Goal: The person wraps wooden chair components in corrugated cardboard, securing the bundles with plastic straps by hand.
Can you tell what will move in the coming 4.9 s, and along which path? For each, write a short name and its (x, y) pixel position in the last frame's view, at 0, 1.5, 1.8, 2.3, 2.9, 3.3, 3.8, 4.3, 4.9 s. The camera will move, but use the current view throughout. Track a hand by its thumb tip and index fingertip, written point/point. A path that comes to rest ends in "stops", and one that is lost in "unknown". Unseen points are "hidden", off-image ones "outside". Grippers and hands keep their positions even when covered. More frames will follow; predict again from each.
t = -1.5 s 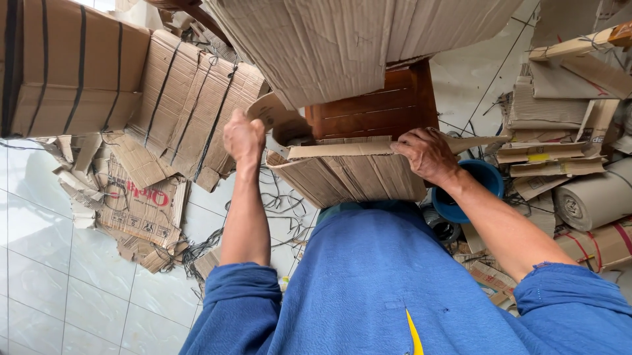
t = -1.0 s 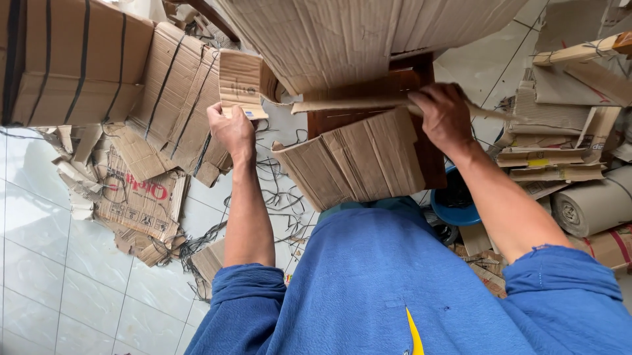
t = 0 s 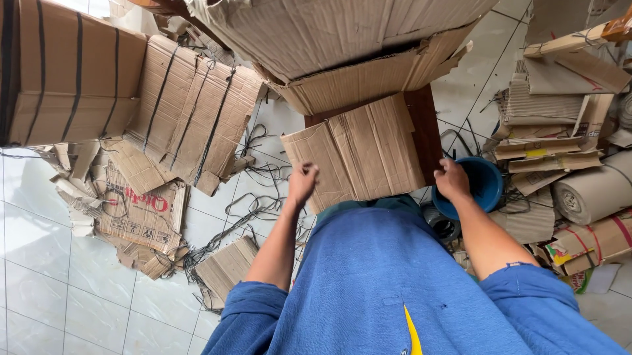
black plastic strap: hidden (237, 197) (237, 197) (237, 197) (237, 197) (237, 197) (238, 199) (206, 213) (180, 238)
left hand: (317, 165)/(311, 163) (320, 265)/(318, 263) (306, 277)/(306, 273) (252, 302)/(255, 298) (264, 289)/(261, 287) (266, 277)/(266, 280) (264, 281)/(264, 285) (250, 268)/(248, 265) (186, 228)/(197, 233)
right hand: (434, 170)/(440, 160) (385, 179)/(383, 169) (360, 185)/(357, 175) (297, 233)/(298, 224) (265, 224)/(269, 218) (250, 202)/(255, 200) (253, 189)/(256, 185) (223, 210)/(228, 212) (195, 235)/(204, 242)

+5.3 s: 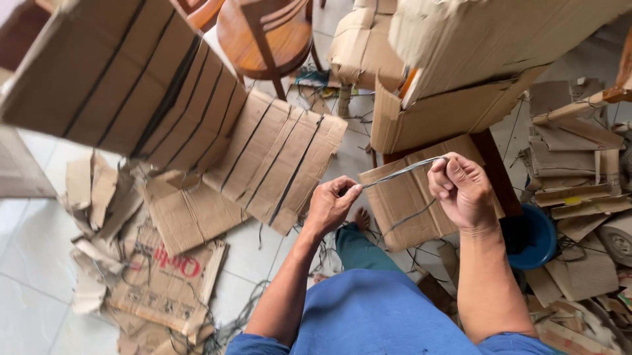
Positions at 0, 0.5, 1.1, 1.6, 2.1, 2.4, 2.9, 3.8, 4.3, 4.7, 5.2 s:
black plastic strap: (403, 171) (467, 100) (486, 23) (474, 4) (469, 7) outside outside (485, 11) (499, 21) (507, 25) (517, 35)
pale cardboard chair-back cover: (494, 39) (494, 39) (514, 29) (507, 30) (510, 18) (513, 14) (520, 9) outside (528, 1) outside outside
left hand: (360, 189)/(360, 190) (445, 106)/(449, 110) (434, 34)/(426, 8) (415, 22)/(406, 9) outside outside outside outside outside outside outside
right hand: (447, 163)/(431, 172) (485, 104)/(473, 120) (553, 6)/(567, 8) outside outside outside outside outside outside outside outside/(612, 7)

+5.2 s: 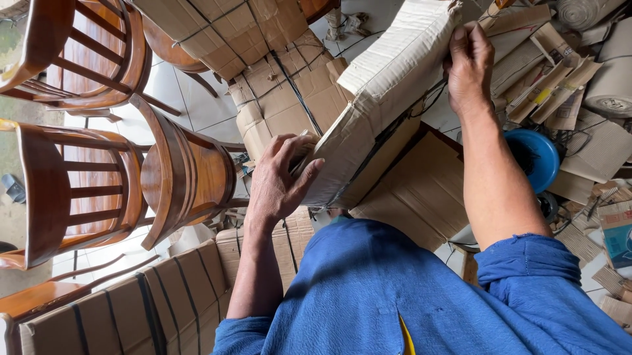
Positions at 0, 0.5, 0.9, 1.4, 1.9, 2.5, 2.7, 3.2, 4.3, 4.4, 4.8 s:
black plastic strap: (385, 136) (393, 124) (385, 126) (358, 165) (347, 177) (352, 176) (355, 179) (346, 163) (289, 147) (291, 142) (301, 104)
pale cardboard chair-back cover: (380, 104) (386, 96) (377, 85) (372, 83) (367, 89) (370, 84) (350, 88) (350, 88) (350, 88) (350, 88) (336, 91)
left hand: (320, 160)/(314, 139) (334, 163)/(326, 133) (328, 145)/(304, 111) (294, 156)/(296, 133) (302, 142)/(306, 126) (327, 165)/(284, 132) (313, 174)/(256, 151) (373, 209)/(348, 178) (294, 182)/(292, 169) (292, 177)/(295, 172) (288, 157)/(297, 165)
right hand: (454, 30)/(448, 44) (457, 9)/(451, 16) (451, 28)/(449, 16) (355, 114)/(346, 103) (331, 150)/(322, 127) (342, 142)/(338, 117) (374, 127)/(363, 111) (368, 150)/(348, 152) (329, 114)/(277, 107) (334, 105)/(282, 100) (334, 58)/(302, 57)

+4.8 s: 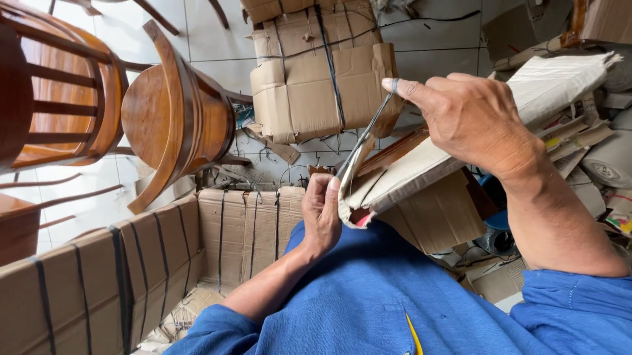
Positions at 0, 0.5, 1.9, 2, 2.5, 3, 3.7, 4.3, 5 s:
black plastic strap: (367, 131) (425, 108) (445, 120) (441, 121) (413, 138) (412, 190) (401, 205) (397, 212) (382, 219)
pale cardboard chair-back cover: (434, 158) (478, 128) (467, 138) (460, 141) (455, 149) (441, 158) (423, 164) stops
left hand: (333, 182)/(338, 192) (344, 176)/(349, 182) (340, 170)/(344, 180) (334, 169)/(342, 178) (324, 214)/(326, 194) (358, 214)/(336, 186) (358, 223)/(364, 233) (392, 227)/(393, 242) (387, 228)/(383, 239)
right hand: (426, 97)/(390, 81) (497, 61)/(489, 43) (486, 159)/(476, 161) (479, 162)/(467, 158) (443, 190)/(432, 188) (410, 209)/(402, 207) (381, 226)/(374, 228) (373, 236)/(366, 242) (395, 247)/(380, 249)

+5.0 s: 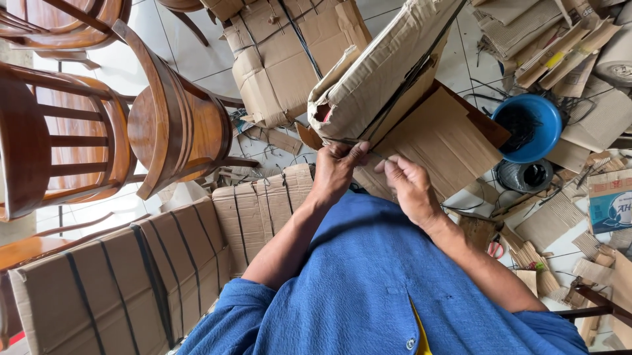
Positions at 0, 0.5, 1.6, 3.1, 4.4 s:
black plastic strap: (367, 136) (360, 137) (357, 136) (355, 128) (335, 140)
left hand: (371, 139)/(373, 155) (345, 162)/(349, 153) (348, 130)/(350, 148) (349, 142)/(348, 161) (310, 109)/(305, 131)
right hand: (388, 162)/(376, 170) (370, 125)/(366, 131) (357, 139)/(359, 145) (361, 137)/(360, 142) (357, 145)/(361, 157)

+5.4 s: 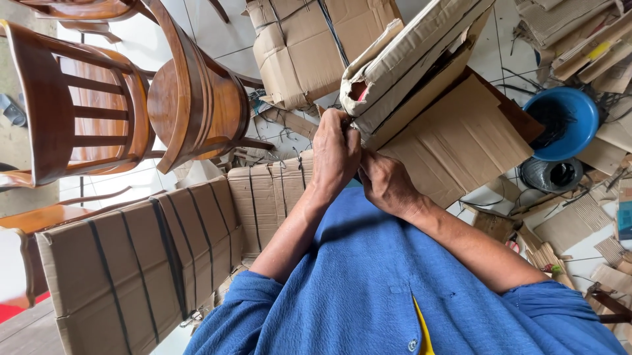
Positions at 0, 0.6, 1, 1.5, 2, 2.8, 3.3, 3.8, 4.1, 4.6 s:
black plastic strap: (354, 126) (352, 121) (352, 125) (351, 122) (348, 121) (350, 125) (351, 128) (358, 121) (365, 124) (369, 124)
left hand: (348, 130)/(347, 123) (346, 129)/(348, 122) (343, 125)/(340, 128) (348, 128)/(349, 133) (346, 129)/(347, 128) (350, 136)/(352, 135) (349, 138)/(351, 135) (345, 124)/(341, 137) (342, 103)/(340, 117) (337, 102)/(332, 123)
right hand: (361, 164)/(353, 161) (359, 163)/(357, 165) (365, 144)/(360, 144) (357, 128)/(357, 133) (356, 124)/(354, 127) (357, 125)/(354, 133) (366, 124)/(360, 130) (391, 109)/(390, 122) (383, 111)/(391, 140) (397, 101)/(408, 132)

